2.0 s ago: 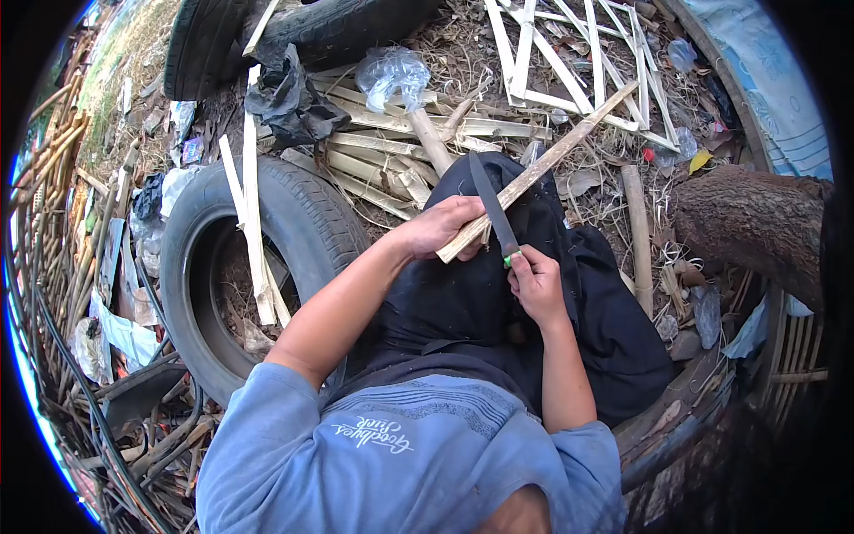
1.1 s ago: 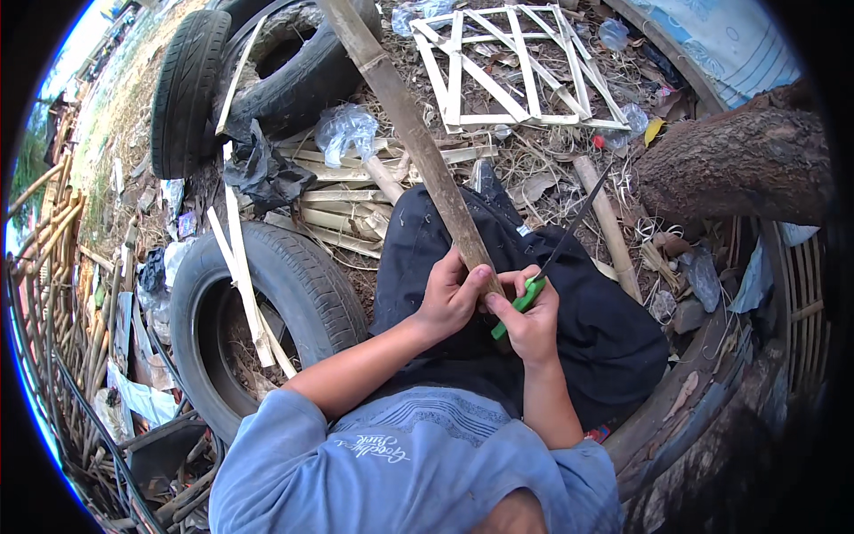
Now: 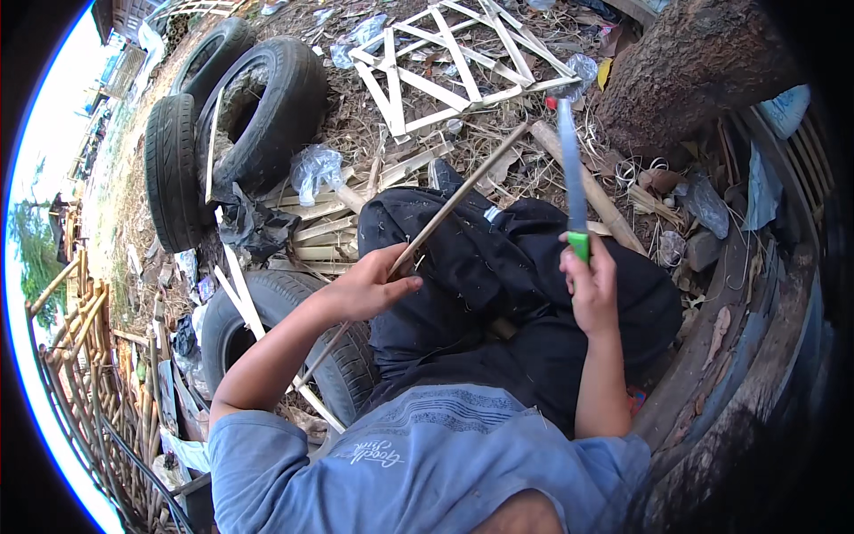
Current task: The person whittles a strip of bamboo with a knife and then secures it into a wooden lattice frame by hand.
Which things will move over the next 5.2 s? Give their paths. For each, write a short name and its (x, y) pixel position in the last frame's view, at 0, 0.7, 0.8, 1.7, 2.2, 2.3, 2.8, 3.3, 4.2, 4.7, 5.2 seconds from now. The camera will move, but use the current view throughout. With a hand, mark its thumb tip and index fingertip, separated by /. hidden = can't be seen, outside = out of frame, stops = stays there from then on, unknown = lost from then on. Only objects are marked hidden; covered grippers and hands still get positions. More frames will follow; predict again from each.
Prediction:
green-handled knife: (576, 207) (396, 232) (395, 231) (405, 210) (389, 229) (389, 227) (399, 212) (421, 183) (399, 222) (395, 219) (426, 179)
split bamboo strip: (394, 267) (391, 265) (391, 264) (375, 275) (374, 279) (373, 280) (360, 315) (353, 344) (385, 285) (367, 308) (332, 361)
left hand: (422, 282)/(402, 280) (432, 256)/(413, 255) (431, 257)/(416, 255) (401, 253)/(382, 274) (416, 273)/(384, 267) (414, 279)/(383, 271) (394, 328)/(363, 319) (376, 368)/(347, 357) (422, 286)/(391, 279) (398, 324)/(369, 312) (357, 383)/(328, 374)
right hand: (569, 251)/(562, 242) (412, 240)/(435, 237) (411, 240)/(435, 237) (423, 218)/(448, 223) (406, 236)/(435, 232) (405, 235)/(434, 232) (410, 220)/(440, 223) (428, 194)/(451, 205) (413, 229)/(445, 231) (408, 230)/(439, 229) (436, 191)/(458, 202)

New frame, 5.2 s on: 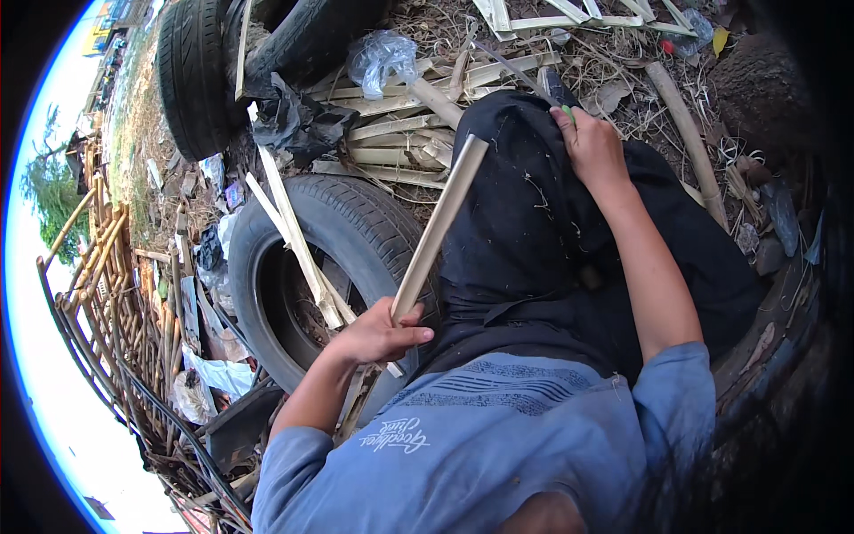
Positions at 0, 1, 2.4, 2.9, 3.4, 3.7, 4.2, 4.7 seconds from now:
green-handled knife: (540, 91) (514, 120) (504, 142) (506, 131) (526, 109) (547, 94) (522, 142) (515, 129)
split bamboo strip: (404, 304) (466, 219) (478, 201) (449, 238) (416, 277) (378, 282) (481, 195) (481, 204)
left hand: (435, 334)/(397, 321) (499, 198)/(473, 226) (501, 173)/(487, 205) (462, 218)/(449, 251) (431, 275)/(416, 306) (380, 272)/(375, 308) (508, 175)/(486, 204) (511, 187)/(487, 215)
right hand: (554, 109)/(571, 127) (531, 144)/(559, 156) (530, 156)/(562, 159) (530, 148)/(562, 152) (545, 123)/(569, 140) (565, 120)/(578, 141) (543, 159)/(568, 167) (539, 139)/(565, 154)

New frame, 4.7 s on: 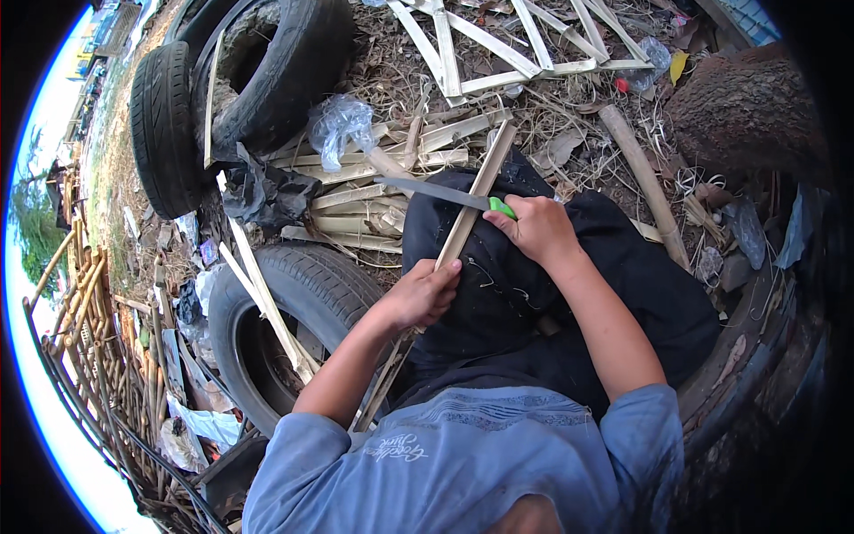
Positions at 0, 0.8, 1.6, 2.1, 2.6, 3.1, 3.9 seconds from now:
green-handled knife: (464, 199) (459, 226) (464, 201) (465, 206) (470, 208) (522, 125) (545, 91)
split bamboo strip: (434, 278) (430, 272) (437, 262) (432, 268) (418, 257) (413, 258) (411, 257)
left hand: (461, 259)/(440, 288) (445, 261)/(436, 284) (454, 247)/(448, 268) (454, 253)/(440, 285) (432, 237)/(408, 274) (418, 242)/(398, 277) (411, 239)/(393, 273)
right hand: (487, 209)/(515, 216) (484, 240)/(514, 243) (486, 219)/(522, 212) (497, 205)/(532, 208) (504, 213)/(528, 212) (540, 151)/(555, 167) (534, 124)/(549, 145)

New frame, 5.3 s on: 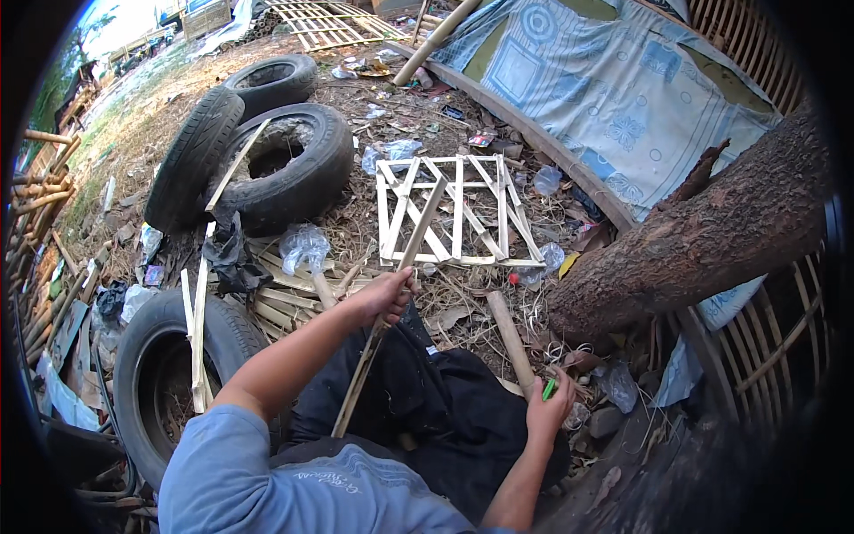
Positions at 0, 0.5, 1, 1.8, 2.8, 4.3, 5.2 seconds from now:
split bamboo strip: (387, 304) (498, 366) (512, 308) (487, 382) stops
bamboo lattice frame: (456, 210) (456, 210) (456, 210) (456, 210) (456, 210) (456, 210) (484, 175)
left hand: (412, 267)/(416, 291) (547, 337)/(517, 329) (583, 437)/(584, 414) outside (297, 460)/(275, 480) (389, 243)/(375, 238) (454, 183)/(477, 168)
right hand: (534, 382)/(555, 372) (485, 390)/(481, 380) (471, 386)/(465, 380) (486, 392)/(483, 392) (492, 385)/(487, 383) (486, 395)/(485, 393) (482, 395)/(483, 395)

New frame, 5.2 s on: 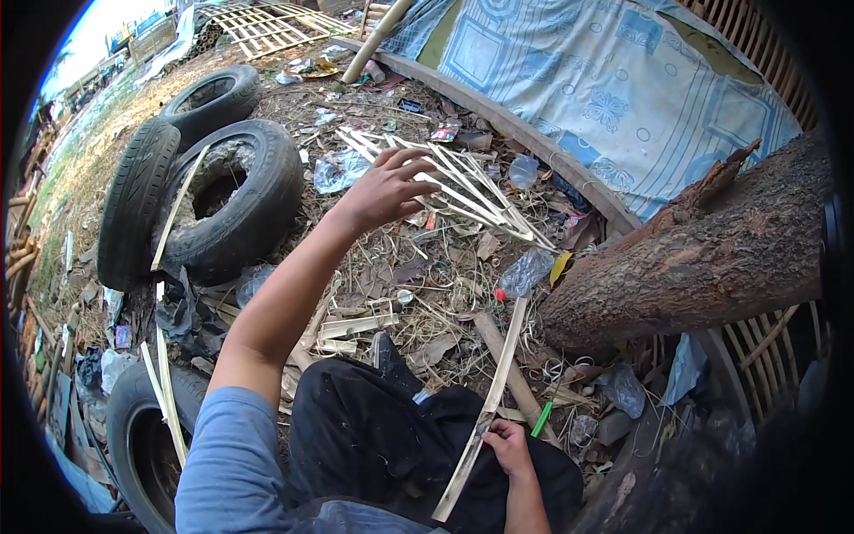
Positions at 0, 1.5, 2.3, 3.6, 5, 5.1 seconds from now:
split bamboo strip: (487, 414) (485, 413) (486, 418) (461, 283) (437, 295) (439, 295)
bamboo lattice frame: (451, 184) (405, 117) (427, 139) (441, 260) (434, 278) (432, 278)
left hand: (417, 204)/(443, 183) outside (396, 17)/(373, 14) (473, 359)/(483, 353) (413, 286)/(410, 290) (419, 288)/(414, 294)
right hand: (481, 435)/(482, 434) (481, 434)/(481, 435) (480, 439)/(482, 438) (455, 301)/(453, 299) (437, 304)/(438, 303) (437, 304)/(438, 303)

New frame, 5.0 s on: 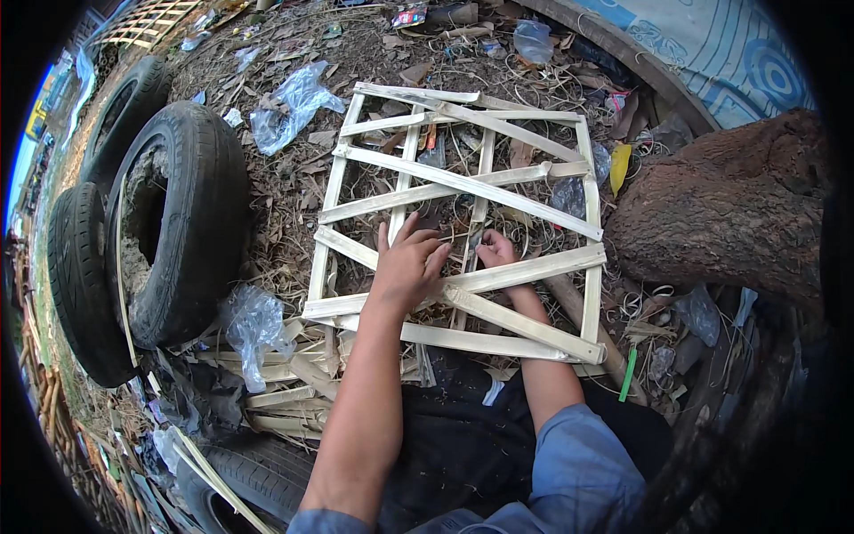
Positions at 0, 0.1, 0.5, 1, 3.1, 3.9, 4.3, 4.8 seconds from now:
split bamboo strip: (474, 234) (475, 234) (479, 226) (455, 209) (441, 208) stops
bamboo lattice frame: (460, 207) (458, 207) (460, 207) (427, 191) (422, 185) (429, 185) stops
left hand: (445, 248)/(440, 249) (454, 248)/(446, 254) (459, 244)/(437, 271) (434, 228)/(416, 257) (444, 229)/(428, 259) stops
right hand: (476, 246)/(477, 244) (476, 246)/(478, 244) (481, 238)/(483, 237) (458, 215)/(457, 216) (439, 222)/(442, 213) stops

